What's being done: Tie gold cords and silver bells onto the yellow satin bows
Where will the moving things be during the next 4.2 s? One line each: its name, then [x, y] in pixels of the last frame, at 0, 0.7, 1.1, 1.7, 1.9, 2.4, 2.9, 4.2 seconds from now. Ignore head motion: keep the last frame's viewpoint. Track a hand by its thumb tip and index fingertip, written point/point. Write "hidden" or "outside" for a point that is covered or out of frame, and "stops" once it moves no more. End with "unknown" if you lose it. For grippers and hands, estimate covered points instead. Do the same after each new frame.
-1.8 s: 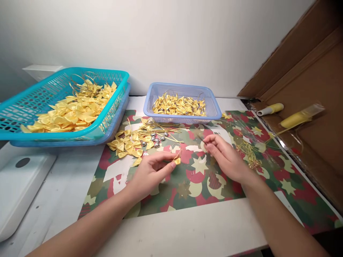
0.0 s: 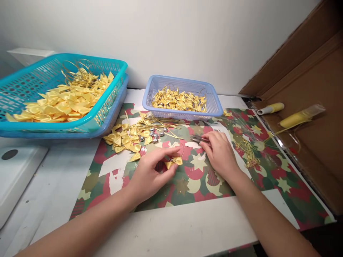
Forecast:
yellow satin bow with gold cord loop and silver bell: [173, 162] [181, 167] [182, 174] [185, 177] [176, 158] [183, 158] [181, 161] [182, 169]
left hand: [176, 164]/[181, 150] [178, 166]/[181, 166] [177, 178]/[179, 174] [186, 173]/[182, 176] [177, 163]/[174, 160] [178, 165]/[178, 162] [180, 166]/[177, 165] [182, 169]/[174, 182]
right hand: [202, 142]/[200, 140] [189, 163]/[188, 171] [187, 165]/[182, 170] [191, 175]/[186, 177] [188, 173]/[191, 177] [187, 164]/[184, 166] [187, 162]/[186, 170] [186, 169]/[191, 177]

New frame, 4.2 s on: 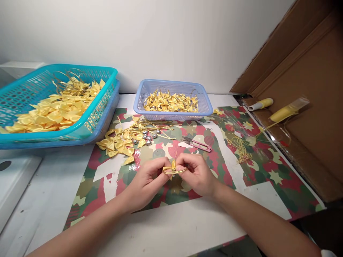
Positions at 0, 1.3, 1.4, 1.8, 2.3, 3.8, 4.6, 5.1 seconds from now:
pink-handled thread snips: [197, 144] [194, 144] [195, 142] [195, 145] [189, 150] [182, 169] [195, 142] [198, 144]
yellow satin bow with gold cord loop and silver bell: [173, 168] [165, 163] [163, 161] [166, 163] [169, 167] [169, 174] [172, 168] [173, 168]
left hand: [172, 168]/[166, 182] [161, 161]/[158, 174] [160, 160]/[158, 172] [162, 163]/[158, 173] [165, 167]/[160, 177] [166, 170]/[160, 180] [168, 168]/[163, 179] [167, 169]/[166, 180]
right hand: [177, 168]/[182, 175] [189, 145]/[193, 139] [192, 142]/[196, 142] [192, 146]/[196, 143] [189, 151]/[188, 151] [182, 171]/[183, 171] [191, 144]/[192, 140] [178, 164]/[180, 172]

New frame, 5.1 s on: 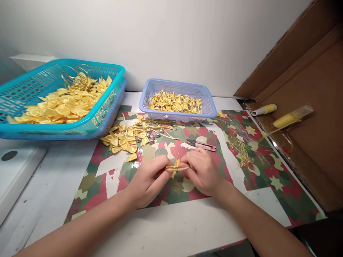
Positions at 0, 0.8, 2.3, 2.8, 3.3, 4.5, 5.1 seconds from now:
pink-handled thread snips: [202, 145] [202, 138] [187, 156] [183, 159] [198, 141] [199, 145] [189, 159]
yellow satin bow with gold cord loop and silver bell: [176, 168] [169, 157] [173, 157] [173, 157] [170, 159] stops
left hand: [170, 168]/[169, 179] [168, 159]/[168, 167] [172, 161]/[173, 168] [173, 161]/[172, 169] [167, 159]/[164, 172] [169, 161]/[163, 173] [168, 158]/[162, 171]
right hand: [181, 164]/[182, 172] [196, 144]/[199, 150] [186, 158]/[180, 162] [183, 161]/[180, 164] [197, 142]/[197, 142] [192, 149]/[195, 144] [193, 157]/[193, 158]

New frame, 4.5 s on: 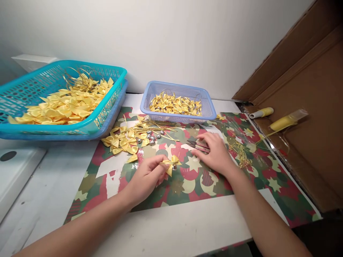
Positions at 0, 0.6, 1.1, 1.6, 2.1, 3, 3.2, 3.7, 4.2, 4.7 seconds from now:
pink-handled thread snips: [199, 147] [190, 160] [185, 162] [185, 162] [185, 162] [184, 164] [184, 164] [194, 145] [197, 146] [197, 146]
left hand: [170, 163]/[164, 174] [168, 159]/[163, 172] [171, 160]/[165, 173] [171, 161]/[165, 174] [171, 161]/[166, 174] [171, 161]/[166, 176] [171, 161]/[166, 176] [168, 167]/[169, 175] [174, 164]/[169, 178] [171, 170]/[170, 179]
right hand: [192, 151]/[195, 145] [194, 159]/[194, 159] [185, 164]/[189, 163] [184, 164]/[188, 163] [185, 165]/[189, 164] [183, 166]/[189, 166] [183, 166]/[189, 168] [194, 147]/[195, 144] [179, 163]/[185, 172] [183, 164]/[182, 170]

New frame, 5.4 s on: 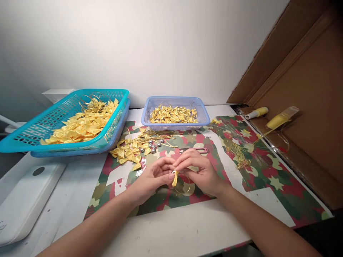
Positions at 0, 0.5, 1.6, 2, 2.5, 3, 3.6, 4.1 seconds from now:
yellow satin bow with gold cord loop and silver bell: [175, 177] [174, 170] [172, 168] [172, 168] [174, 169] [171, 171] [191, 111] hidden
left hand: [175, 173]/[177, 165] [168, 163]/[171, 160] [170, 164]/[167, 175] [172, 167]/[171, 171] [174, 167]/[170, 170] [173, 166]/[168, 171] [189, 107]/[189, 108] [181, 100]/[182, 104]
right hand: [179, 168]/[177, 172] [181, 168]/[184, 176] [176, 170]/[176, 171] [176, 167]/[176, 167] [176, 172]/[175, 166] [173, 173]/[174, 174] [191, 152]/[187, 143] [189, 152]/[185, 145]

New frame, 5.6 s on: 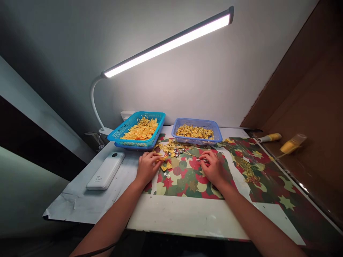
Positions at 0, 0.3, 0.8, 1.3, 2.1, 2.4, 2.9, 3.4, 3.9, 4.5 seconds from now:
yellow satin bow: [162, 158] [160, 159] [188, 165] [188, 162] [185, 166] [186, 166] [185, 166] [186, 165] [186, 166] [187, 168]
thin yellow thread: hidden hidden hidden hidden hidden hidden [300, 141] [307, 139] [226, 137] [196, 149]
left hand: [162, 160]/[163, 160] [160, 155]/[160, 160] [185, 164]/[184, 157] [189, 164]/[186, 161] [186, 169]/[187, 169] [185, 167]/[186, 167] [185, 167]/[185, 167] [185, 167]/[185, 167] [209, 152]/[210, 143] [192, 123]/[194, 125]
right hand: [203, 160]/[199, 160] [202, 160]/[198, 161] [189, 165]/[186, 168] [196, 164]/[193, 162] [209, 154]/[207, 154] [277, 141]/[273, 141] [299, 141]/[297, 142] [308, 134]/[304, 137] [231, 136]/[229, 140] [203, 152]/[199, 160]

